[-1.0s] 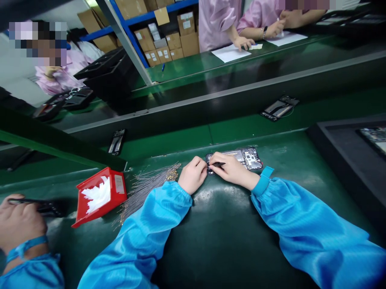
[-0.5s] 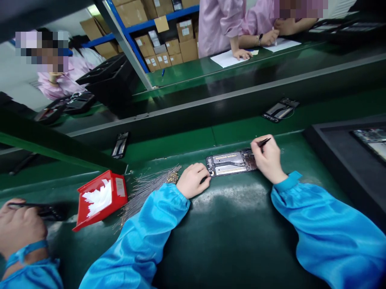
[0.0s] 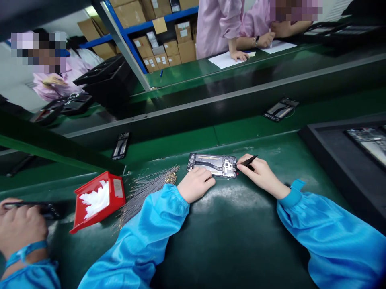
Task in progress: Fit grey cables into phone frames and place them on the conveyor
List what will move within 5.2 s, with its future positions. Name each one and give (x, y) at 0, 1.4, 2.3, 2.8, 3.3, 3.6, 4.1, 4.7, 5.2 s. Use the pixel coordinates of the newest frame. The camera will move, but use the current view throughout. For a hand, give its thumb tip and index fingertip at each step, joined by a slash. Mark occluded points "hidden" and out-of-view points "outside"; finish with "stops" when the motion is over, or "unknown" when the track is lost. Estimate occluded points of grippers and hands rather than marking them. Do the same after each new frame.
black tweezers: (248, 161) (246, 166) (247, 169) (247, 169) (248, 170) (246, 177) (247, 167) stops
left hand: (212, 181)/(210, 183) (222, 178)/(221, 179) stops
right hand: (239, 165)/(239, 167) (236, 173)/(235, 170) (235, 174)/(235, 174) (234, 175)/(234, 175) (235, 176)/(234, 176) (235, 179)/(233, 181) (235, 173)/(234, 173) stops

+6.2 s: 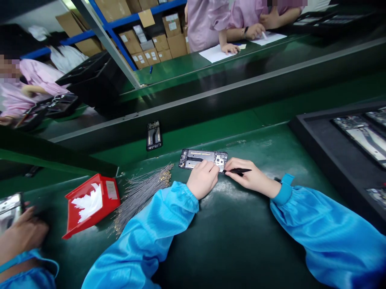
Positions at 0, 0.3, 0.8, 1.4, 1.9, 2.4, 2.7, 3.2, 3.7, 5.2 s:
black tweezers: (238, 171) (236, 171) (235, 172) (239, 162) (241, 162) (241, 163) (241, 166) (237, 161) (227, 167) (223, 163)
black and silver phone frame: (203, 161) (203, 161) (202, 160) (199, 167) stops
left hand: (216, 172)/(215, 174) (216, 172)/(215, 174) (215, 172)/(214, 173) (216, 174)/(216, 175) (216, 175)/(216, 176) (217, 175)/(216, 177) (217, 175)/(216, 177) (216, 172)/(215, 174) (216, 174)/(219, 173) (209, 177)/(216, 177)
right hand: (228, 174)/(226, 175) (227, 173)/(225, 174) (226, 173)/(225, 175) (227, 168)/(226, 169) (228, 168)/(228, 168) (228, 169)/(227, 169) (229, 171)/(227, 172) (227, 163)/(222, 161) (224, 170)/(216, 162) (223, 170)/(215, 161)

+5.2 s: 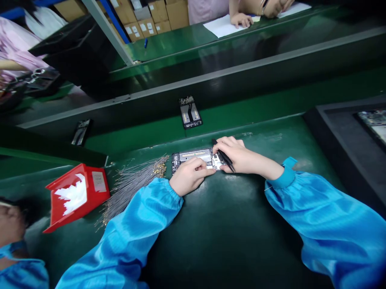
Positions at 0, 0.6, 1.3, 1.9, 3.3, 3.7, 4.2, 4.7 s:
black tweezers: (224, 157) (224, 156) (220, 157) (218, 157) (216, 160) (221, 119) (227, 121) (218, 157)
black and silver phone frame: (197, 161) (196, 162) (195, 163) (195, 163) (197, 164) (197, 162) (188, 127) (189, 116)
black and silver phone frame: (190, 112) (190, 112) (190, 112) (190, 112) (190, 112) (218, 103) (222, 108) (223, 132)
left hand: (208, 172)/(216, 172) (206, 172)/(214, 172) (204, 172)/(214, 175) (204, 171)/(211, 173) (204, 173)/(207, 175) (208, 175)/(208, 175) (198, 133)/(200, 131) (169, 160)/(167, 155)
right hand: (223, 165)/(215, 155) (223, 164)/(215, 154) (216, 168)/(213, 154) (215, 168)/(212, 157) (210, 165)/(210, 154) (215, 121)/(221, 111) (222, 122)/(226, 115) (215, 158)/(214, 152)

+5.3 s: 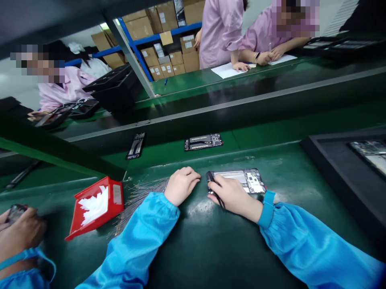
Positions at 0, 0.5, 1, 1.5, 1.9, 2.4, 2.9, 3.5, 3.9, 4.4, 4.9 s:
black tweezers: (216, 193) (222, 172) (223, 174) (226, 175) (225, 174) (225, 175) (226, 175) (229, 180) (264, 169) (249, 182) (249, 182)
black and silver phone frame: (237, 181) (236, 180) (236, 180) (236, 180) (236, 180) (236, 180) (236, 180) (236, 180) (233, 181) (206, 181) (207, 181)
left hand: (194, 178)/(196, 177) (194, 177)/(194, 178) (205, 183)/(208, 184) (206, 183)/(206, 184) (206, 183)/(206, 185) (206, 183)/(206, 185) (206, 183)/(206, 185) (203, 185)/(200, 187) (213, 198)/(212, 199) (209, 193)/(207, 190) (205, 192)/(206, 193)
right hand: (210, 196)/(209, 188) (217, 177)/(214, 179) (216, 176)/(215, 178) (216, 177)/(215, 176) (216, 179)/(215, 176) (216, 179)/(214, 178) (215, 180)/(214, 180) (223, 179)/(221, 180) (257, 171)/(257, 174) (239, 185)/(237, 185) (238, 185)/(237, 186)

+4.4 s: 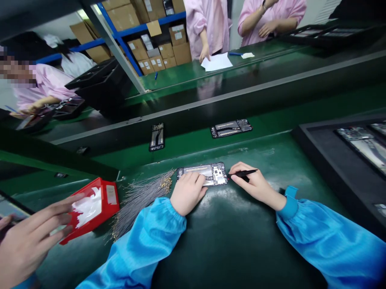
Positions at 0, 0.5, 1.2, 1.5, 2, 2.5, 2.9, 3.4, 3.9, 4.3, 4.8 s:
black tweezers: (243, 173) (243, 173) (242, 174) (242, 175) (241, 181) (236, 173) (227, 174) (226, 172) (223, 169) (222, 169) (220, 167)
left hand: (205, 187)/(203, 184) (201, 186)/(202, 187) (214, 188)/(211, 190) (213, 188)/(211, 190) (212, 187)/(211, 190) (216, 182)/(216, 184) (215, 182)/(218, 181) (216, 189)/(222, 187) (213, 188)/(220, 186) (208, 186)/(217, 186) (207, 187)/(216, 187)
right hand: (233, 177)/(231, 176) (233, 177)/(231, 178) (231, 179)/(229, 179) (231, 179)/(228, 180) (231, 184)/(228, 185) (230, 176)/(223, 173) (225, 180)/(217, 173) stops

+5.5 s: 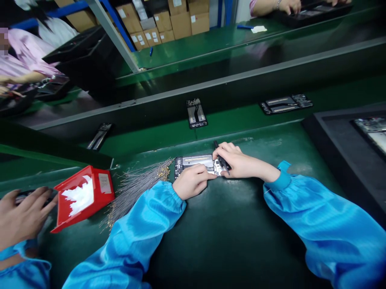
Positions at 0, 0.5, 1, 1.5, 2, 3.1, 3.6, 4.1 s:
black tweezers: (221, 159) (220, 158) (218, 158) (218, 157) (216, 160) (215, 160) (216, 160) (232, 122)
black and silver phone frame: (196, 113) (196, 113) (196, 113) (196, 113) (196, 113) (196, 113) (196, 113) (228, 107)
left hand: (206, 178)/(217, 178) (207, 177)/(213, 178) (207, 178)/(213, 180) (205, 175)/(211, 176) (205, 173)/(209, 175) (204, 174)/(209, 176) (206, 178)/(209, 180) (218, 194)/(218, 189)
right hand: (224, 171)/(215, 161) (219, 172)/(215, 160) (217, 172)/(213, 160) (215, 172)/(213, 161) (215, 171)/(213, 161) (214, 171)/(213, 163) (214, 171)/(213, 163) (228, 123)/(232, 117)

